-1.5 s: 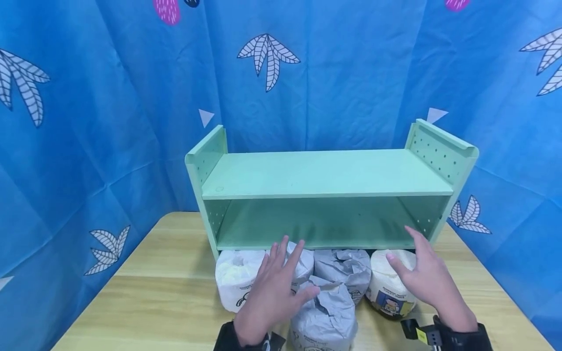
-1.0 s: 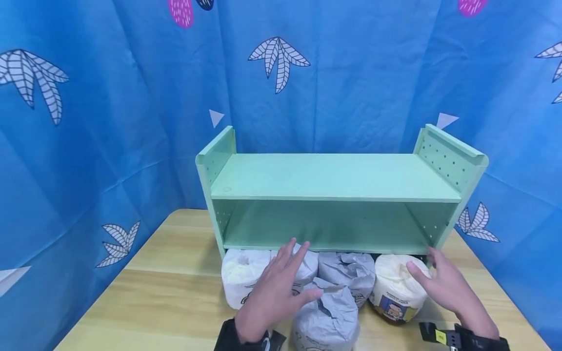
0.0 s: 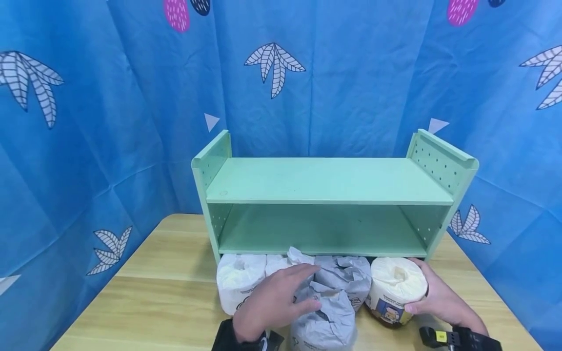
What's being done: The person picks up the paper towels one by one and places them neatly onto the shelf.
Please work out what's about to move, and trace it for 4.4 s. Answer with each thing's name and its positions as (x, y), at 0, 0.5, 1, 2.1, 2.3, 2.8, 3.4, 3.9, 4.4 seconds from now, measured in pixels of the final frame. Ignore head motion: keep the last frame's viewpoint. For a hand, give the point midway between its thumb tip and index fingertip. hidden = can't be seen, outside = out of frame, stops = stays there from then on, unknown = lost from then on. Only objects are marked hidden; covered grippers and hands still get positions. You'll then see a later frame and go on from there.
cream paper roll with colorful cartoon label: (396, 291) (397, 291) (399, 291) (407, 290) (409, 289) (409, 288) stops
left hand: (315, 284) (314, 293) (315, 300) stops
right hand: (399, 280) (401, 281) (403, 282) (411, 283) (414, 283) (415, 281) (414, 277) stops

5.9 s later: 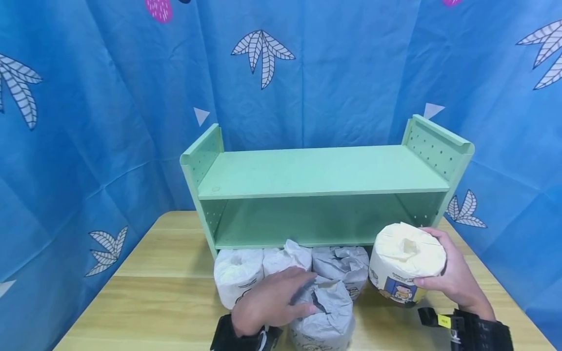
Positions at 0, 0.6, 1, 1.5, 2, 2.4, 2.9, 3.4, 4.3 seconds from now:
cream paper roll with colorful cartoon label: (406, 263) (408, 254) (409, 252) (407, 248) (404, 244) (400, 239) (397, 235) (392, 229) (384, 222)
right hand: (413, 255) (416, 246) (418, 243) (417, 241) (414, 238) (408, 232) (404, 227) (400, 221) (392, 211)

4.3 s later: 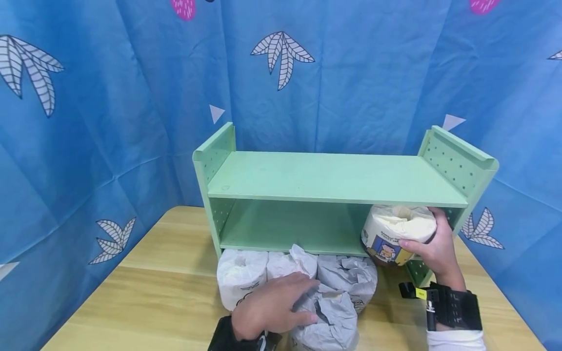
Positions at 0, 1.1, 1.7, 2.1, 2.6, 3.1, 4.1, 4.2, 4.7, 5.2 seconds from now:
cream paper roll with colorful cartoon label: (397, 233) (390, 228) stops
right hand: (406, 223) (403, 209) (401, 207) (401, 208) (407, 211) (408, 214) (377, 256) (373, 263) (359, 278) (352, 272)

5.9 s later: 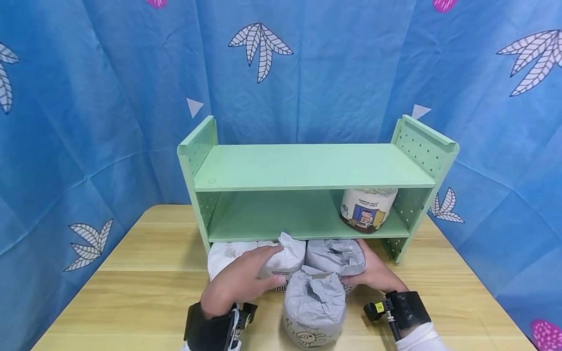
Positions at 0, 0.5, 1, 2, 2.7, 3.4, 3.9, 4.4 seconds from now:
grey-wrapped paper roll with cartoon drawing: (335, 260) (337, 262) (339, 264) (344, 268) (347, 270) (350, 271) (355, 271) (357, 268)
left hand: (278, 263) (279, 263) (279, 264) (277, 264) (279, 263) (285, 268) (290, 271) (296, 275)
right hand: (338, 258) (339, 258) (342, 262) (348, 263) (351, 264) (354, 265) (359, 262) (362, 260)

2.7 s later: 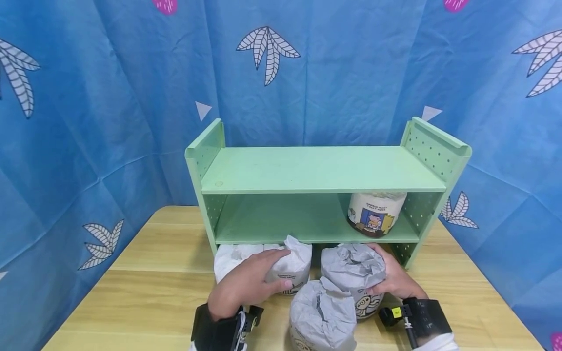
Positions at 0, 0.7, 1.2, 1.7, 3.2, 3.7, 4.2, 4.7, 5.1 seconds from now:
grey-wrapped paper roll with cartoon drawing: (354, 275) (357, 276) (362, 275) (365, 273) (369, 263) (367, 261) stops
left hand: (284, 266) (291, 272) (296, 274) (302, 279) (304, 279) (302, 277) stops
right hand: (358, 269) (361, 269) (367, 267) (369, 265) (377, 255) (375, 254) stops

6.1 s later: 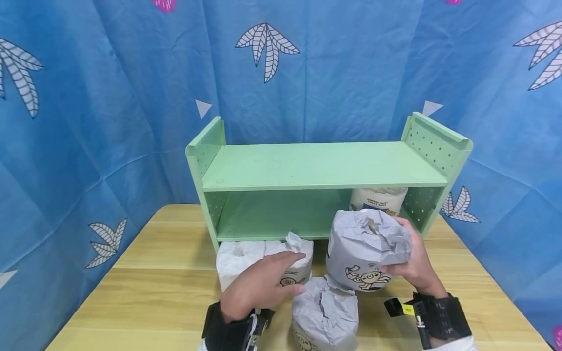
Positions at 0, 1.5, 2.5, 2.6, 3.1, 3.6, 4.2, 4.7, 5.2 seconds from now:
grey-wrapped paper roll with cartoon drawing: (368, 250) (356, 232) (353, 225) (352, 224) (349, 223) (346, 223) (343, 221) (338, 220) (335, 218)
right hand: (376, 241) (366, 225) (363, 218) (360, 218) (358, 216) (355, 215) (350, 213) (343, 213) (344, 210)

